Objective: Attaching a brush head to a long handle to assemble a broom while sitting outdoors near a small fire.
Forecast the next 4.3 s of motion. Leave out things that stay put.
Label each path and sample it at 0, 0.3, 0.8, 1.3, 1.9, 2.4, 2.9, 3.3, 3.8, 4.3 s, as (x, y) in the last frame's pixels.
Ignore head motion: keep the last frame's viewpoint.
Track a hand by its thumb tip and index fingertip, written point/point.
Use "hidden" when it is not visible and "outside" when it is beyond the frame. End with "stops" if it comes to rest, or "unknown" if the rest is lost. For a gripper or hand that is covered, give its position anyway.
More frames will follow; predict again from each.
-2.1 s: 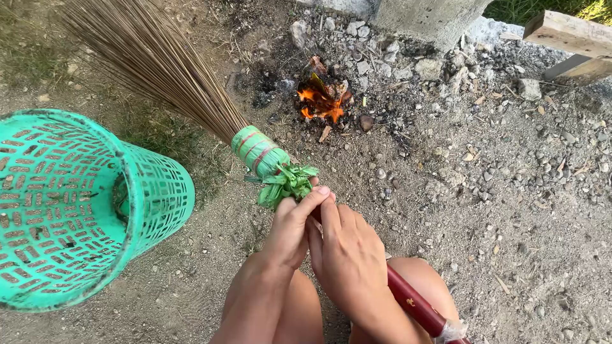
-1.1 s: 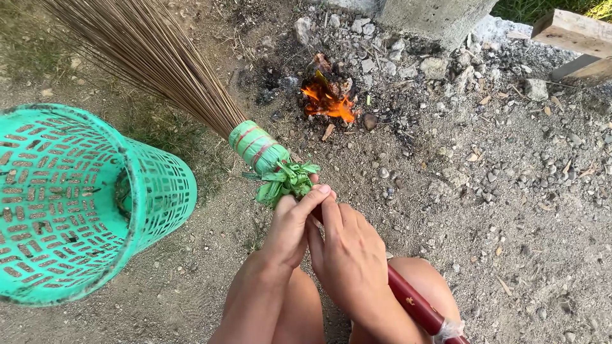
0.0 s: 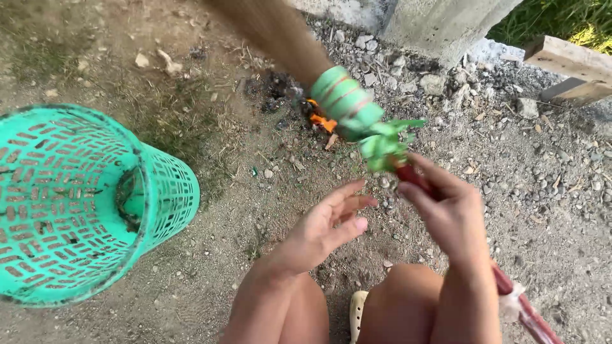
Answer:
stick broom with green binding and red handle: (344, 101) (455, 135) (461, 207) (471, 222) (472, 225) (469, 222) (477, 188) (412, 163) (410, 174) (422, 174)
left hand: (362, 224)/(365, 184) (352, 207)/(353, 176) (299, 185)/(302, 162) (303, 183)/(303, 158) (302, 181)/(301, 156) (296, 178)/(296, 154) (297, 178)/(296, 153) (288, 174)/(287, 149) stops
right hand: (398, 193)/(405, 158) (471, 202)/(487, 188) (486, 260)/(499, 245) (505, 277)/(515, 259) (501, 281)/(515, 262) (498, 283)/(512, 265) (496, 250)/(512, 235) (429, 205)/(440, 190) (433, 217)/(443, 203) (444, 221)/(455, 207)

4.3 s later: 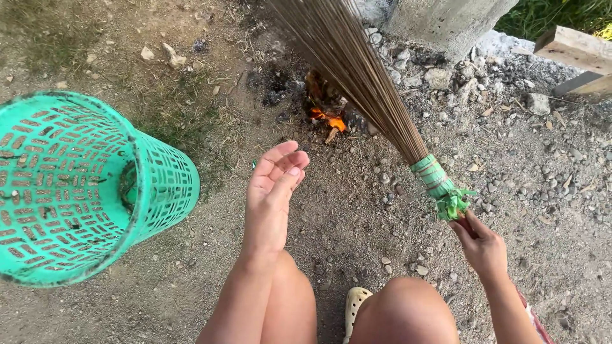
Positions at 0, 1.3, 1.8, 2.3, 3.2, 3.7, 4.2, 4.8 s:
stick broom with green binding and red handle: (432, 177) (404, 79) (422, 163) (425, 189) (443, 173) (569, 158) outside (282, 126)
left hand: (295, 170)/(295, 145) (294, 169)/(285, 147) (283, 171)/(276, 150) (280, 171)/(273, 147) (283, 169)/(275, 147) (282, 170)/(275, 147) (268, 170)/(250, 151) (289, 182)/(303, 173)
right hand: (453, 227)/(465, 213) (419, 170)/(443, 144) (446, 214)/(459, 197) (449, 246)/(463, 225) (460, 238)/(480, 219) (580, 248)/(595, 238) (556, 297)/(558, 278) (303, 224)/(307, 203)

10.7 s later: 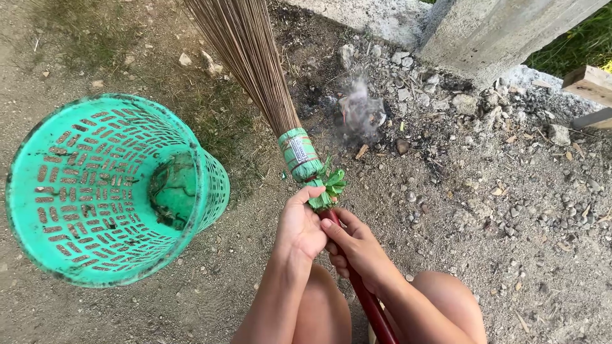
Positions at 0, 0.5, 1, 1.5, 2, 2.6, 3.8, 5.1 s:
stick broom with green binding and red handle: (300, 154) (300, 153) (301, 152) (300, 153) (297, 154) (295, 153) (294, 152) (286, 149)
left hand: (317, 189)/(323, 188) (317, 189)/(323, 188) (319, 188)/(325, 186) (317, 189)/(324, 188) (314, 188)/(320, 188) (313, 188)/(321, 187) (311, 188)/(318, 186) (301, 182)/(309, 182)
right hand: (326, 222)/(321, 218) (325, 222)/(319, 218) (327, 223)/(320, 217) (325, 221)/(320, 216) (322, 220)/(317, 216) (321, 220)/(316, 214) (320, 220)/(314, 214) (311, 213)/(305, 209)

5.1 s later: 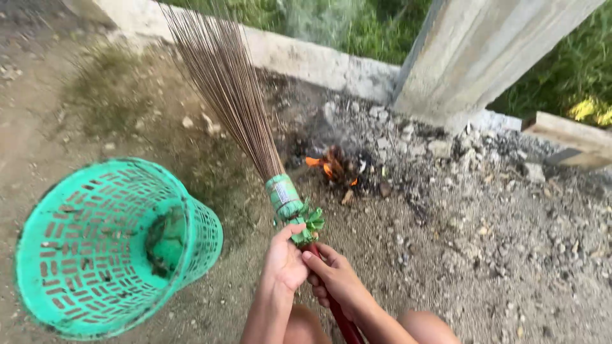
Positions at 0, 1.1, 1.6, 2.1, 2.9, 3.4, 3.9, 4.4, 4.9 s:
stick broom with green binding and red handle: (284, 196) (271, 208) (258, 194) (256, 192) (297, 169) (316, 200) (410, 163) (283, 203) (414, 164)
left hand: (299, 226)/(307, 225) (292, 236)/(295, 234) (276, 220)/(281, 218) (276, 220)/(278, 219) (322, 241)/(318, 219) (301, 224)/(291, 201) (294, 225)/(283, 203) (282, 222)/(271, 202) (294, 221)/(285, 201)
right hand: (306, 254)/(302, 251) (300, 279)/(300, 267) (288, 262)/(291, 244) (288, 260)/(290, 242) (331, 273)/(316, 246) (339, 272)/(339, 248) (409, 238)/(408, 215) (310, 279)/(309, 255) (414, 242)/(414, 218)

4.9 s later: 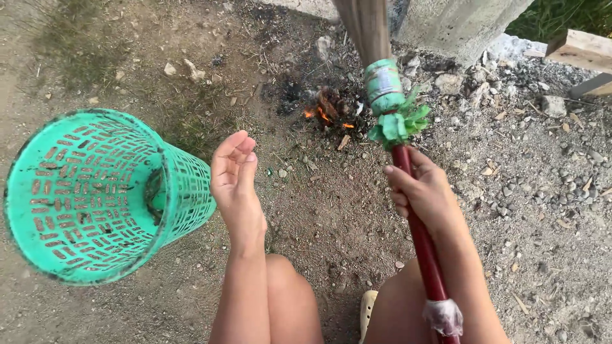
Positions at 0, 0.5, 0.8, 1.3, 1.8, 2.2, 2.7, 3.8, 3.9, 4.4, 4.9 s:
stick broom with green binding and red handle: (384, 87) (259, 139) (340, 93) (249, 151) (395, 87) (294, 120) (361, 91) (385, 89) (415, 84) (275, 144) (321, 113)
left hand: (253, 157)/(241, 136) (236, 157)/(223, 137) (240, 157)/(228, 138) (233, 158)/(220, 140) (241, 156)/(229, 140) (238, 155)/(226, 138) (236, 156)/(224, 140) (242, 157)/(232, 142) (242, 157)/(233, 143) (238, 153)/(228, 137) (251, 145)/(236, 123)
right hand: (382, 172)/(386, 149) (286, 213)/(288, 191) (348, 177)/(351, 155) (279, 227)/(281, 203) (392, 171)/(391, 151) (315, 199)/(316, 174) (367, 173)/(370, 151) (395, 171)/(391, 154) (419, 166)/(415, 149) (302, 217)/(303, 197) (340, 186)/(338, 171)

